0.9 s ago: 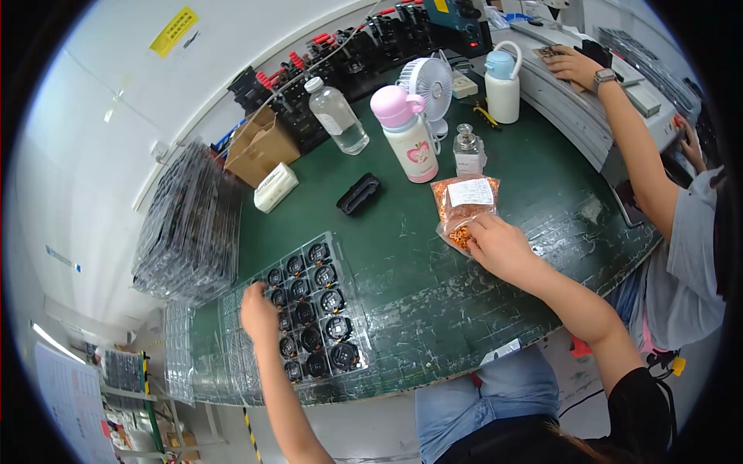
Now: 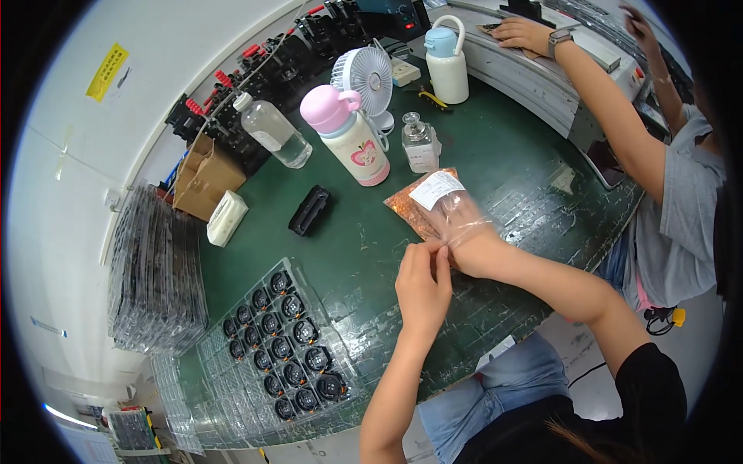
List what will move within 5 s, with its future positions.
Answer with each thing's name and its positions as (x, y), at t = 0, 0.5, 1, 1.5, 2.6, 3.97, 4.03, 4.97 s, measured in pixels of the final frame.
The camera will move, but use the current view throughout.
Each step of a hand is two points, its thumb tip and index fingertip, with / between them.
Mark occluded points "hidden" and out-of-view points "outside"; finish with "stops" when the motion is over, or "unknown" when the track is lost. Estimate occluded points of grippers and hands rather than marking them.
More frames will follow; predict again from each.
round black plastic casing: hidden hidden hidden hidden hidden (536, 243) (536, 243) (472, 231)
left hand: (441, 249)/(437, 248) (453, 256)/(447, 255) (446, 251)/(441, 250) (433, 248)/(428, 245) (428, 263)/(423, 249) (417, 267)/(411, 252) (427, 260)/(419, 242) (459, 220)/(449, 208)
right hand: (439, 244)/(429, 204) (428, 241)/(417, 211) (428, 240)/(422, 219) (440, 238)/(427, 220) (449, 250)/(435, 233) (429, 258)/(419, 246) (428, 261)/(418, 249) (449, 263)/(436, 244)

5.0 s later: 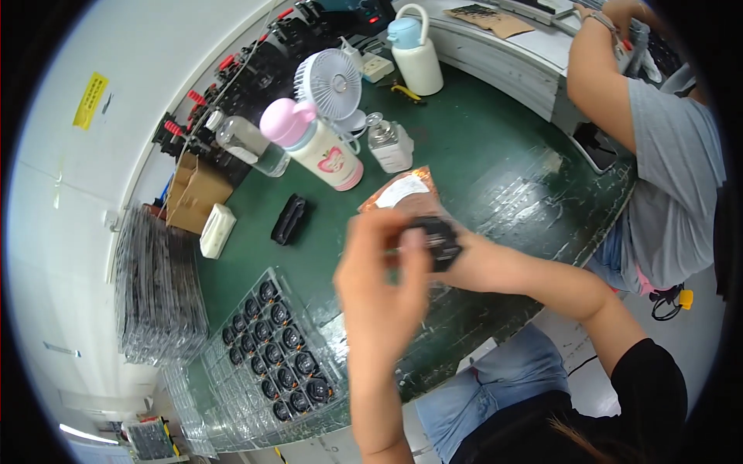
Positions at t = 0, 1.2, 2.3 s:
clear plastic bag of orange parts: (403, 200) (396, 224) (396, 224)
round black plastic casing: (431, 244) (380, 296) (375, 293)
left hand: (418, 231)/(408, 219) (373, 276)/(382, 263) (369, 276)/(369, 261)
right hand: (419, 272)/(405, 252) (411, 295)/(409, 281) (406, 298)/(405, 271)

